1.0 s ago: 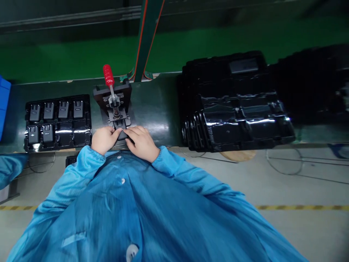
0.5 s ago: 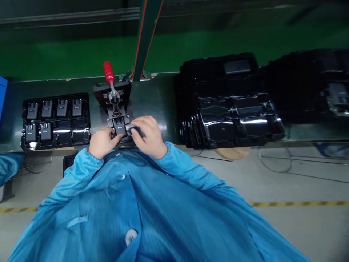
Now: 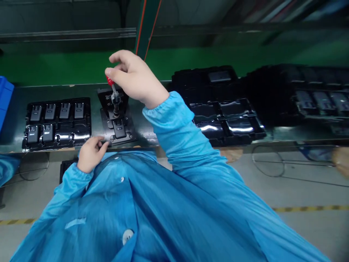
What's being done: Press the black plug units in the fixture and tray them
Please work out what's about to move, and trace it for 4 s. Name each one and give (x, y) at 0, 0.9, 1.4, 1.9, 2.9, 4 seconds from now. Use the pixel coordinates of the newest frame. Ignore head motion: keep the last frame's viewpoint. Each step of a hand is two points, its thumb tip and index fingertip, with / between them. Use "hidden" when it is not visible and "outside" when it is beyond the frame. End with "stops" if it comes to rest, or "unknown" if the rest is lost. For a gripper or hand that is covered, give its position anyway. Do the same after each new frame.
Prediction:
black plug unit: (119, 129) hidden hidden hidden (117, 130) (159, 145)
left hand: (107, 143)/(104, 140) (136, 129)/(132, 118) unknown
right hand: (102, 69)/(109, 66) (112, 132)/(112, 136) unknown

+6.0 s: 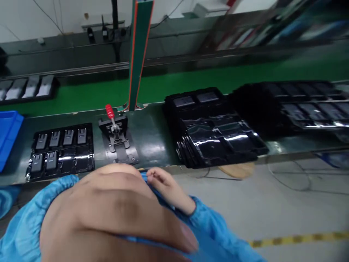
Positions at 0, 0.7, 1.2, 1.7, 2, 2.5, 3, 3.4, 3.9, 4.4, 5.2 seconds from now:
black plug unit: (52, 161) (52, 161) (52, 161) (52, 161) (50, 160) (67, 162) (116, 157) (121, 151) (120, 152) (119, 153) hidden

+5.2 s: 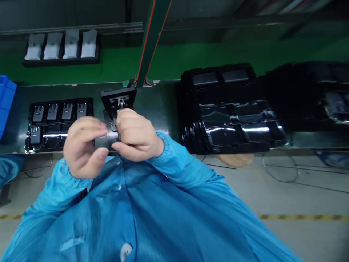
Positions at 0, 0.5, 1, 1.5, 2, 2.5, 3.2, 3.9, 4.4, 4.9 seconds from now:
black plug unit: hidden hidden hidden (124, 132) (123, 132) (121, 147) (164, 151) (250, 87) (249, 87) (242, 92)

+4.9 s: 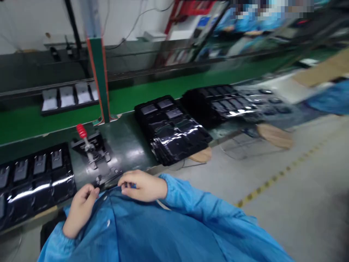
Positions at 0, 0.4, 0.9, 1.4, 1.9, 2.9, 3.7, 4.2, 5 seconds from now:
black plug unit: outside outside outside outside outside (58, 187) (81, 193) (95, 185) (104, 172)
left hand: (98, 187)/(95, 199) (57, 200)/(56, 212) (4, 209)/outside (9, 204)/outside (5, 205)/outside (60, 185)/(56, 189) (81, 189)/(77, 192) (96, 182)/(91, 186) (105, 183)/(101, 172)
right hand: (123, 194)/(119, 190) (105, 200)/(105, 203) (110, 193)/(113, 198) (113, 191)/(115, 196) (114, 191)/(116, 195) (107, 201)/(108, 206) (114, 185)/(112, 184) (105, 180)/(104, 171) (107, 169)/(106, 164)

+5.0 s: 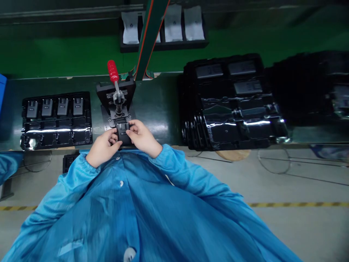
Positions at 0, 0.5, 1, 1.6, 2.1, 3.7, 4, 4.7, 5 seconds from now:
left hand: (121, 143)/(119, 132) (123, 145)/(121, 135) (121, 140)/(118, 129) (121, 139)/(119, 129) (105, 151)/(107, 147) unknown
right hand: (127, 131)/(127, 125) (126, 131)/(127, 125) (127, 132)/(125, 125) (128, 134)/(124, 126) (144, 100)/(139, 91) (108, 155)/(110, 154) (106, 150)/(107, 142) (100, 101)/(100, 112) (103, 106)/(105, 116)

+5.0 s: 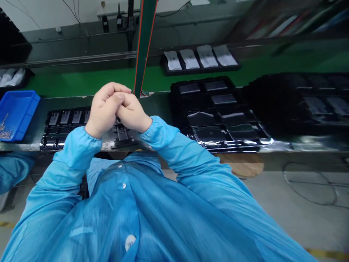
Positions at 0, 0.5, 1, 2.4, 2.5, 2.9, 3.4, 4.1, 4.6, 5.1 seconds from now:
black plug unit: (122, 133) hidden hidden (127, 144) (130, 144) (152, 146) (169, 145) (244, 110) (234, 111) hidden

